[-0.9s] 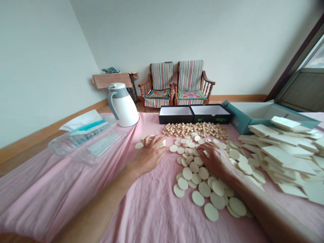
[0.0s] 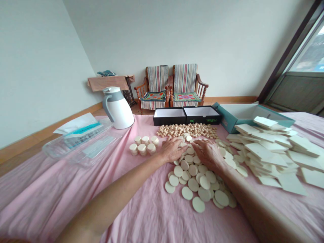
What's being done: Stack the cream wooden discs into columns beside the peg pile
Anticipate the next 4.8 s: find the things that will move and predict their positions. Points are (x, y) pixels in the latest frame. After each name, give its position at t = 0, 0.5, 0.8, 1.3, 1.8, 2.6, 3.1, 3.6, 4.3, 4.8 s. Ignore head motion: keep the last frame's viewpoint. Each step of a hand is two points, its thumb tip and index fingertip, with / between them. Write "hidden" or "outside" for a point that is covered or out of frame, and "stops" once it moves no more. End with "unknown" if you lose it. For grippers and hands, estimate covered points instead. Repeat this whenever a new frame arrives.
cream wooden disc: hidden hidden hidden hidden (187, 140) (181, 144) (184, 145) (184, 147) (170, 145) (161, 143)
left hand: (188, 147)/(184, 141) (183, 165)/(182, 157) (180, 174)/(180, 163) (179, 177)/(178, 160) (178, 176)/(175, 158) (178, 175)/(175, 158) (178, 176)/(175, 159) (178, 177)/(176, 159) (177, 176)/(174, 156) (177, 177)/(173, 159)
right hand: (193, 144)/(194, 147) (182, 159)/(177, 153) (181, 159)/(175, 155) (179, 145)/(177, 138) (188, 140)/(184, 140) (187, 146)/(183, 145) (191, 147)/(186, 144) (188, 144)/(183, 143) (174, 148)/(168, 144) (166, 145)/(160, 138)

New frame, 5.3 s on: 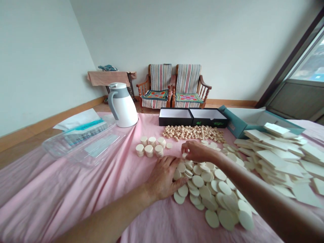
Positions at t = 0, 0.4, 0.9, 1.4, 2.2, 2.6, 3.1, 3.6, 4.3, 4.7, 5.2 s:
cream wooden disc: (185, 155) (184, 154) (176, 145) (169, 144) (168, 144) hidden hidden hidden hidden hidden hidden
cream wooden disc: hidden hidden hidden hidden (183, 145) (168, 144) stops
cream wooden disc: hidden hidden hidden hidden hidden hidden hidden (201, 145) (194, 144) (185, 143) (161, 140)
right hand: (190, 156)/(184, 154) (186, 156)/(182, 152) (177, 149)/(175, 145) (168, 145)/(171, 144) (186, 148)/(182, 146) (173, 146)/(166, 138) (205, 147)/(198, 147) (202, 147)/(199, 144) (196, 147)/(196, 147) (186, 147)/(182, 147) (164, 145)/(158, 138)

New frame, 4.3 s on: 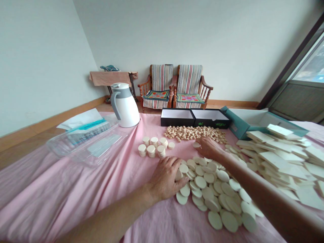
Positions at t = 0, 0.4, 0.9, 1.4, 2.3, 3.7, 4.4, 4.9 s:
cream wooden disc: (196, 144) (187, 144) (162, 140) stops
left hand: (190, 179)/(187, 163) (191, 179)/(186, 162) (190, 180)/(185, 164) (190, 180)/(185, 164) (190, 180)/(185, 163) (190, 180)/(185, 162) (189, 179)/(186, 163) (187, 173)/(184, 156)
right hand: (198, 147)/(198, 148) (188, 148)/(184, 148) (166, 145)/(160, 138) (165, 144)/(162, 140) (169, 146)/(165, 138) (165, 145)/(162, 137) (191, 152)/(183, 149) (189, 152)/(185, 147)

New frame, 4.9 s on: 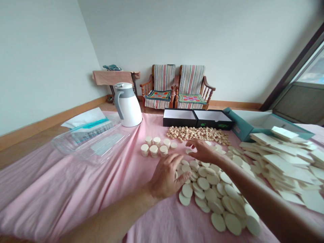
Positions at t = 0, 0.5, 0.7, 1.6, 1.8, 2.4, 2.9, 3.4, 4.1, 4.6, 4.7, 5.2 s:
cream wooden disc: (188, 151) (175, 144) (173, 145) (173, 145) hidden hidden hidden hidden hidden hidden hidden hidden
cream wooden disc: hidden hidden hidden (184, 150) (177, 143) (173, 144) (174, 144) (174, 143) (174, 143) hidden hidden hidden
cream wooden disc: hidden hidden hidden hidden hidden hidden hidden (185, 162) (187, 152) (174, 142) stops
left hand: (190, 174)/(187, 157) (161, 149)/(165, 151) (161, 149)/(165, 149) (165, 150)/(167, 148) (165, 150)/(167, 148) (165, 150)/(168, 148) stops
right hand: (192, 153)/(187, 148) (176, 144)/(173, 141) (176, 145)/(173, 140) (186, 153)/(180, 150) (176, 146)/(177, 145) (171, 147)/(171, 140) (172, 147)/(171, 142) (192, 165)/(182, 162) (190, 154)/(185, 152) (175, 144)/(175, 142) (176, 144)/(175, 141) (174, 148)/(174, 140)

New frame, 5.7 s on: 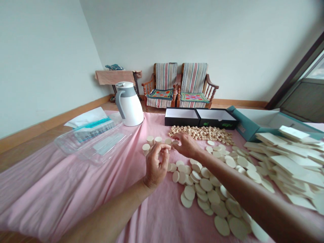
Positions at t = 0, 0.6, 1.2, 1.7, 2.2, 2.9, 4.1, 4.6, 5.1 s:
cream wooden disc: hidden hidden hidden hidden (185, 162) (187, 157) (176, 143) stops
right hand: (175, 143)/(173, 140) (184, 165)/(176, 159) (192, 154)/(187, 152) (186, 152)/(185, 150) (193, 164)/(182, 161) (187, 160)/(186, 156) (175, 145)/(173, 137) (179, 143)/(177, 135) (175, 148)/(174, 139)

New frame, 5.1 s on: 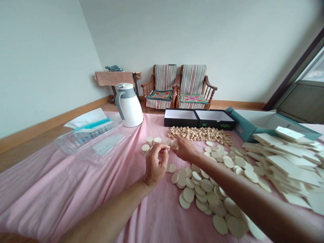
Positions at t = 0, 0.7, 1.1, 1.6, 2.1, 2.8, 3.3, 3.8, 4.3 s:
cream wooden disc: hidden hidden hidden (168, 169) (171, 148) (175, 141) stops
cream wooden disc: hidden hidden hidden hidden hidden hidden hidden (189, 166) (182, 157)
left hand: (167, 151)/(170, 150) (168, 152)/(173, 150) (171, 167)/(176, 163) (172, 174)/(173, 170) (173, 153)/(177, 146) (176, 143)/(179, 140) (190, 161)/(199, 159) (189, 172)/(191, 168) (185, 161)/(184, 157)
right hand: (174, 149)/(174, 139) (187, 146)/(187, 139) (205, 151)/(201, 148) (205, 154)/(201, 151) (206, 154)/(202, 152) (206, 154)/(202, 153) (210, 152)/(207, 151) stops

